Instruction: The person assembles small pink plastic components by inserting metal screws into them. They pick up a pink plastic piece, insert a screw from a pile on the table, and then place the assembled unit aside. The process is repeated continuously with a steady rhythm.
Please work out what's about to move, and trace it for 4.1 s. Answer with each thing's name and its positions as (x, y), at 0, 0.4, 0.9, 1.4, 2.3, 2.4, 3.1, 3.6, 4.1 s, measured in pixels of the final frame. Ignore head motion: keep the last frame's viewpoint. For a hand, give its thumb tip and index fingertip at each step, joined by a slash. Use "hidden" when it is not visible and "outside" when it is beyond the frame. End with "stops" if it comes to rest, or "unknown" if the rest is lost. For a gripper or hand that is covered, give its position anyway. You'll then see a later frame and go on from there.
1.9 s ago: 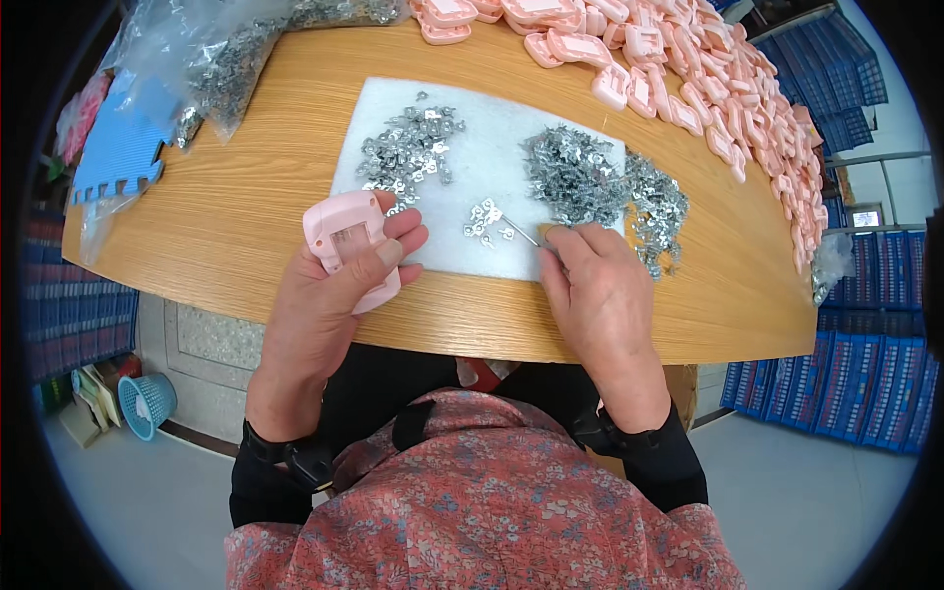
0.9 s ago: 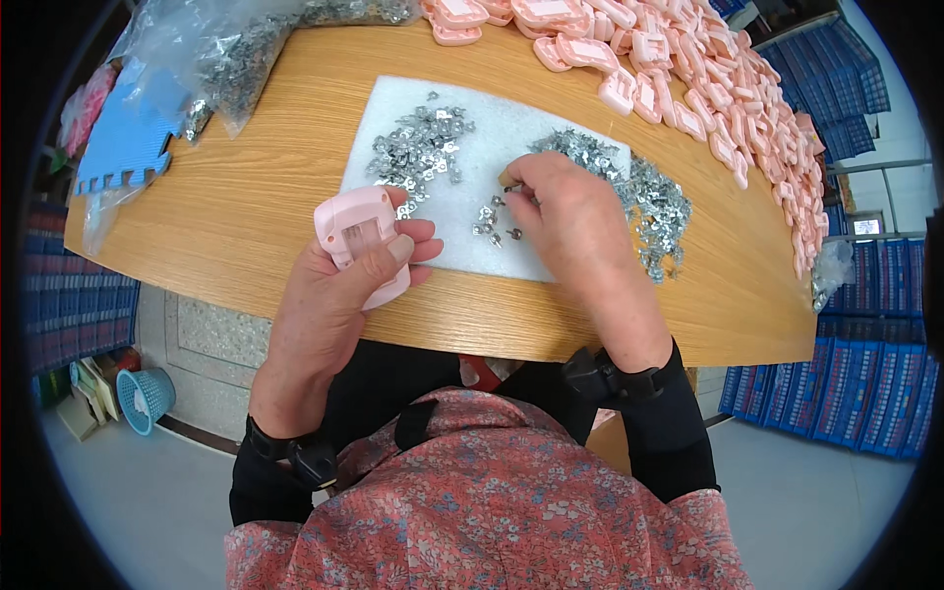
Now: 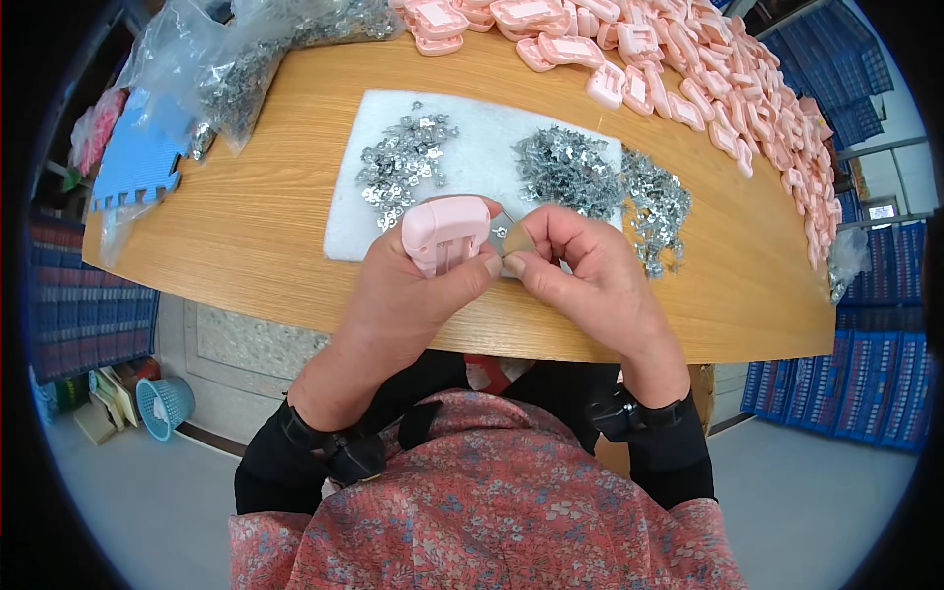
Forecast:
pink plastic shell: (445, 236) (479, 296) (491, 303) (498, 308) (517, 331) (488, 323) (471, 324) (661, 370) hidden
small metal contact: (500, 235) (508, 265) hidden hidden hidden hidden hidden hidden hidden
left hand: (490, 257)/(483, 205) (444, 225)/(519, 246) (465, 235)/(526, 263) (476, 237)/(515, 237) (513, 295)/(526, 271) (511, 292)/(528, 277) (496, 285)/(548, 271) (615, 327)/(618, 311) (570, 55)/(569, 42)
right hand: (514, 265)/(517, 259) (522, 273)/(528, 266) (525, 285)/(536, 276) (528, 279)/(529, 258) (536, 279)/(532, 259) (539, 281)/(534, 260) (544, 301)/(531, 273) (694, 371)/(688, 351) (682, 427)/(685, 420)

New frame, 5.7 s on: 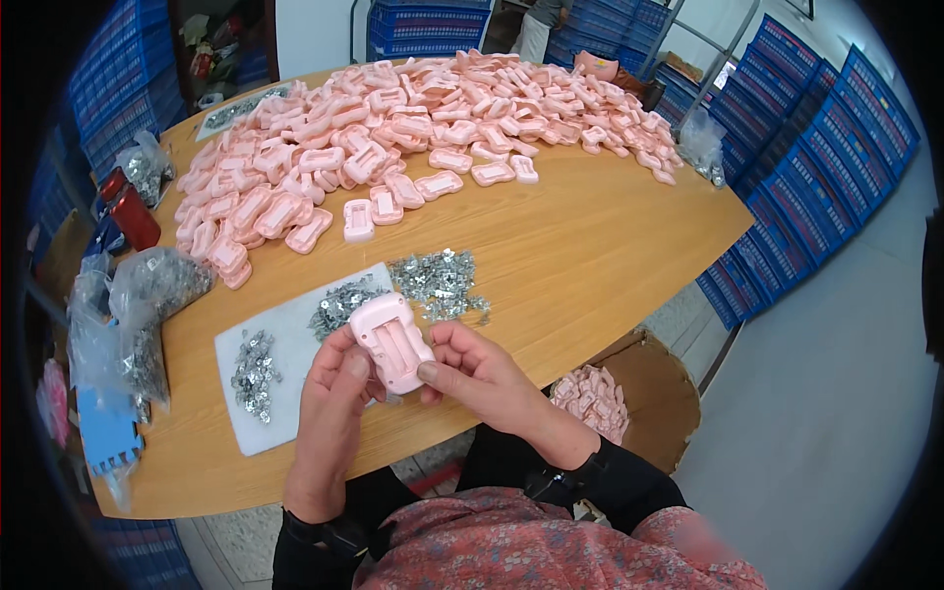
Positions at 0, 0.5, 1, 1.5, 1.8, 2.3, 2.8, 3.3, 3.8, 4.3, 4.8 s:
pink plastic shell: (392, 342) (359, 372) (366, 369) (297, 400) (303, 416) (303, 422) (296, 429) (279, 431) (284, 429) stops
left hand: (361, 355)/(371, 325) (342, 366)/(359, 316) (327, 354)/(359, 308) (257, 379)/(288, 339) (268, 396)/(292, 365) (271, 406)/(296, 374) (257, 414)/(289, 376) (243, 419)/(267, 376) (251, 416)/(274, 376) (256, 411)/(280, 374) (256, 410)/(281, 374)
right hand: (422, 368)/(410, 348) (391, 388)/(376, 372) (398, 382)/(382, 368) (423, 390)/(415, 379) (422, 374)/(423, 369) (404, 391)/(404, 384) (399, 383)/(401, 376) (355, 373)/(349, 368) (344, 350)/(329, 347) (337, 352)/(323, 352) (333, 345)/(313, 342)

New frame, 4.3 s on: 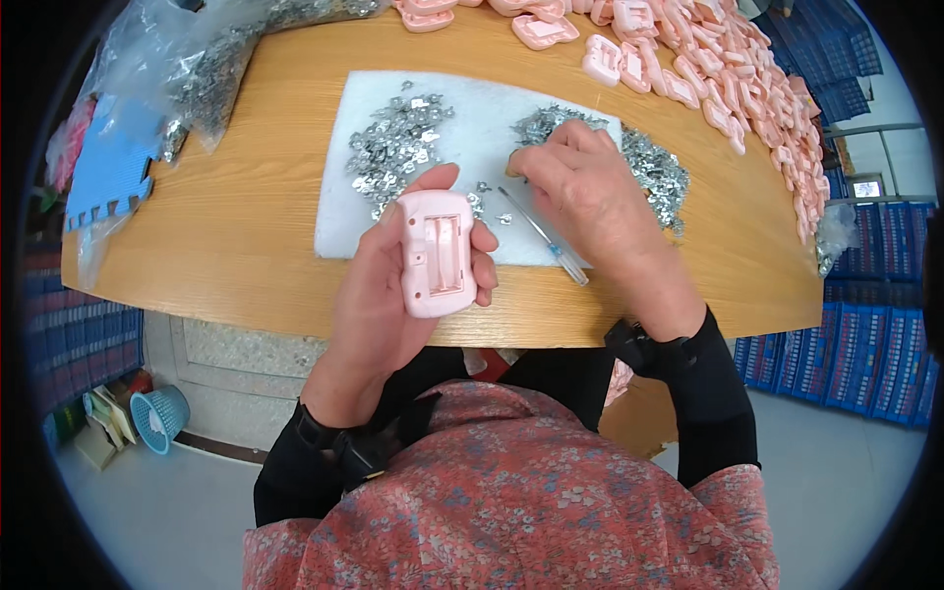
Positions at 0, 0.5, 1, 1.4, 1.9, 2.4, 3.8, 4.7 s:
pink plastic shell: (438, 252) (435, 252) (433, 252) (443, 248) (514, 203) (533, 211) (526, 283) (512, 278)
small metal contact: hidden hidden hidden (545, 140) (552, 193) (575, 219) hidden hidden
left hand: (389, 201)/(454, 167) (388, 199)/(455, 167) (384, 201)/(453, 166) (453, 212)/(477, 172) (559, 196)/(538, 148) (571, 225)/(560, 163) (507, 211)/(556, 224) (489, 205)/(534, 208)
right hand: (539, 183)/(526, 172) (538, 171)/(518, 153) (525, 155)/(508, 141) (548, 155)/(554, 137) (572, 197)/(578, 175) (587, 215)/(586, 195) (576, 247)/(578, 225) (559, 249)/(543, 221)

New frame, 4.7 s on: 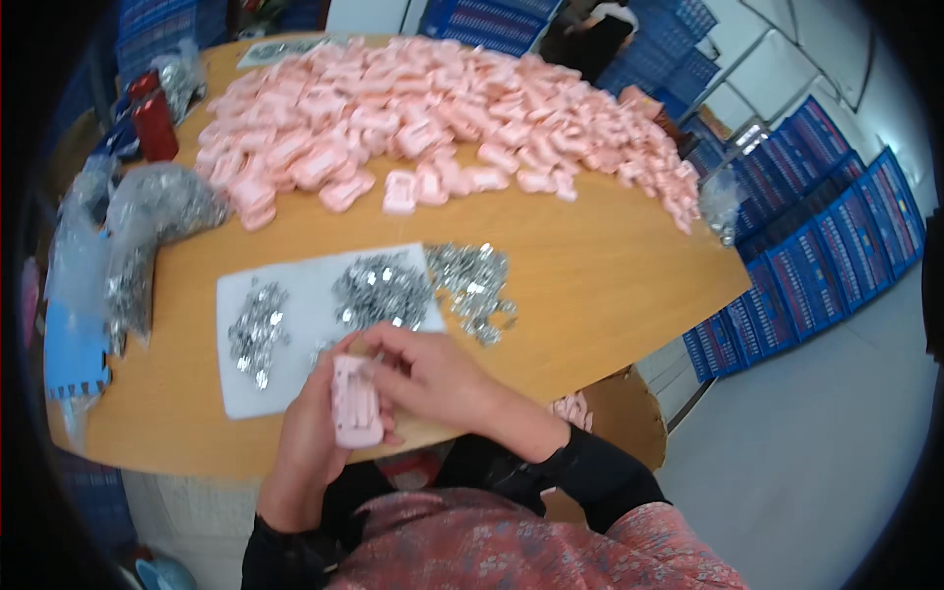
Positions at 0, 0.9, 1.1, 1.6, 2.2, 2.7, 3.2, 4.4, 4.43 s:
pink plastic shell: (356, 400) (385, 403) (373, 394) (331, 404) (332, 420) (293, 432) (274, 427) (275, 387) (274, 385)
small screwdriver: (401, 368) (401, 368) (401, 368) (401, 368) (401, 368) (375, 359) (374, 353) (364, 387) (364, 387)
left hand: (323, 352)/(367, 341) (374, 384)/(374, 351) (360, 370)/(378, 354) (322, 369)/(370, 366) (325, 389)/(368, 374) (255, 399)/(291, 376) (259, 409)/(271, 368) (294, 378)/(272, 336) (293, 376)/(271, 335)
right hand: (373, 370)/(359, 353) (385, 360)/(377, 347) (391, 358)/(385, 339) (370, 379)/(374, 344) (399, 360)/(391, 346) (365, 362)/(352, 350) (386, 358)/(379, 344) (310, 364)/(299, 340) (310, 361)/(300, 337)

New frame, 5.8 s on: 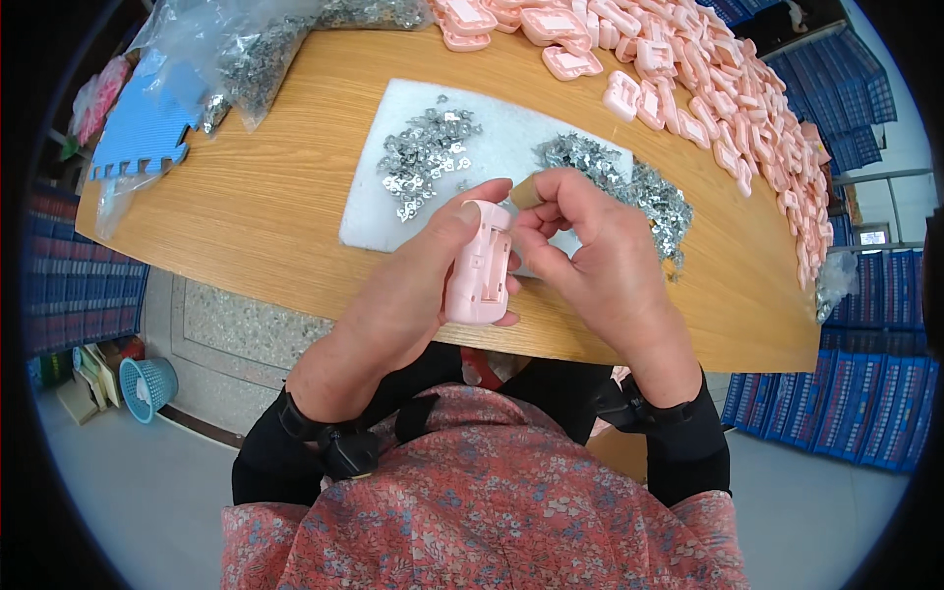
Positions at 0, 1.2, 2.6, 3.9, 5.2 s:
pink plastic shell: (479, 263) (496, 280) (496, 286) (472, 309) (577, 337)
left hand: (464, 202)/(504, 195) (482, 217)/(524, 215) (486, 224)/(525, 231) (489, 264)/(533, 285) (601, 334)/(589, 304)
right hand: (526, 232)/(529, 203) (532, 265)/(543, 242) (549, 254)/(554, 221) (524, 286)/(522, 264) (656, 292)/(663, 287)

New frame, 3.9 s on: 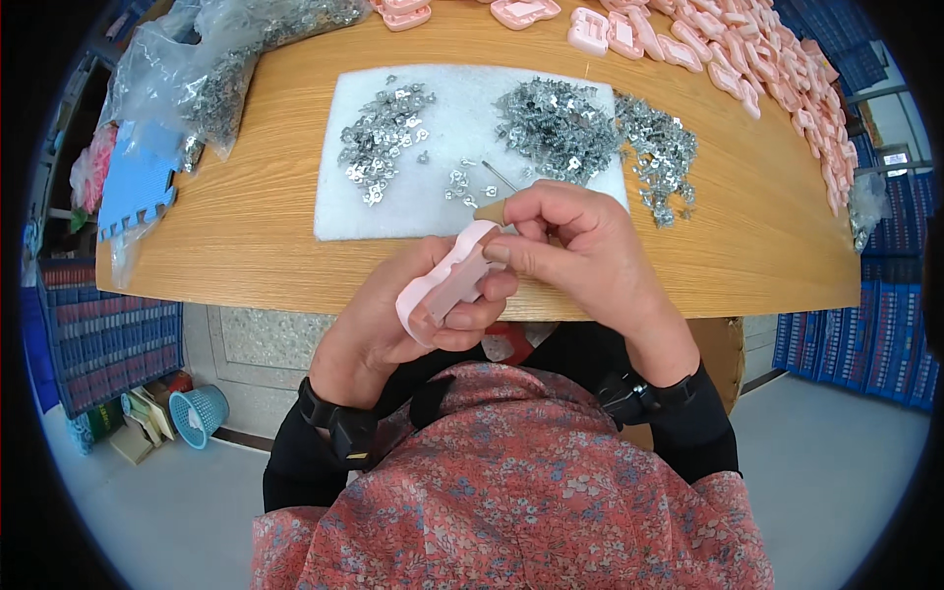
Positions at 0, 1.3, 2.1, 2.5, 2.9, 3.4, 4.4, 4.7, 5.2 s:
pink plastic shell: (447, 282) (568, 296) (578, 222) (572, 256) (568, 277) (574, 284) (536, 254) (519, 249) (517, 249)
small metal contact: hidden (661, 224) (622, 247) (624, 245) (600, 252) hidden hidden hidden hidden
left hand: (457, 231)/(510, 245) (587, 288)/(586, 257) (624, 258)/(614, 196) (596, 232)/(609, 226) (565, 217)/(599, 260) (563, 225)/(600, 272) (542, 220)/(588, 225) (533, 223)/(578, 223) (532, 208)/(574, 215)
right hand: (497, 248)/(494, 225) (668, 234)/(676, 228) (630, 268)/(640, 256) (633, 250)/(626, 246) (617, 257)/(624, 249) (613, 255)/(623, 252) (612, 244)/(615, 222) (578, 237)/(589, 203) (592, 239)/(598, 217)

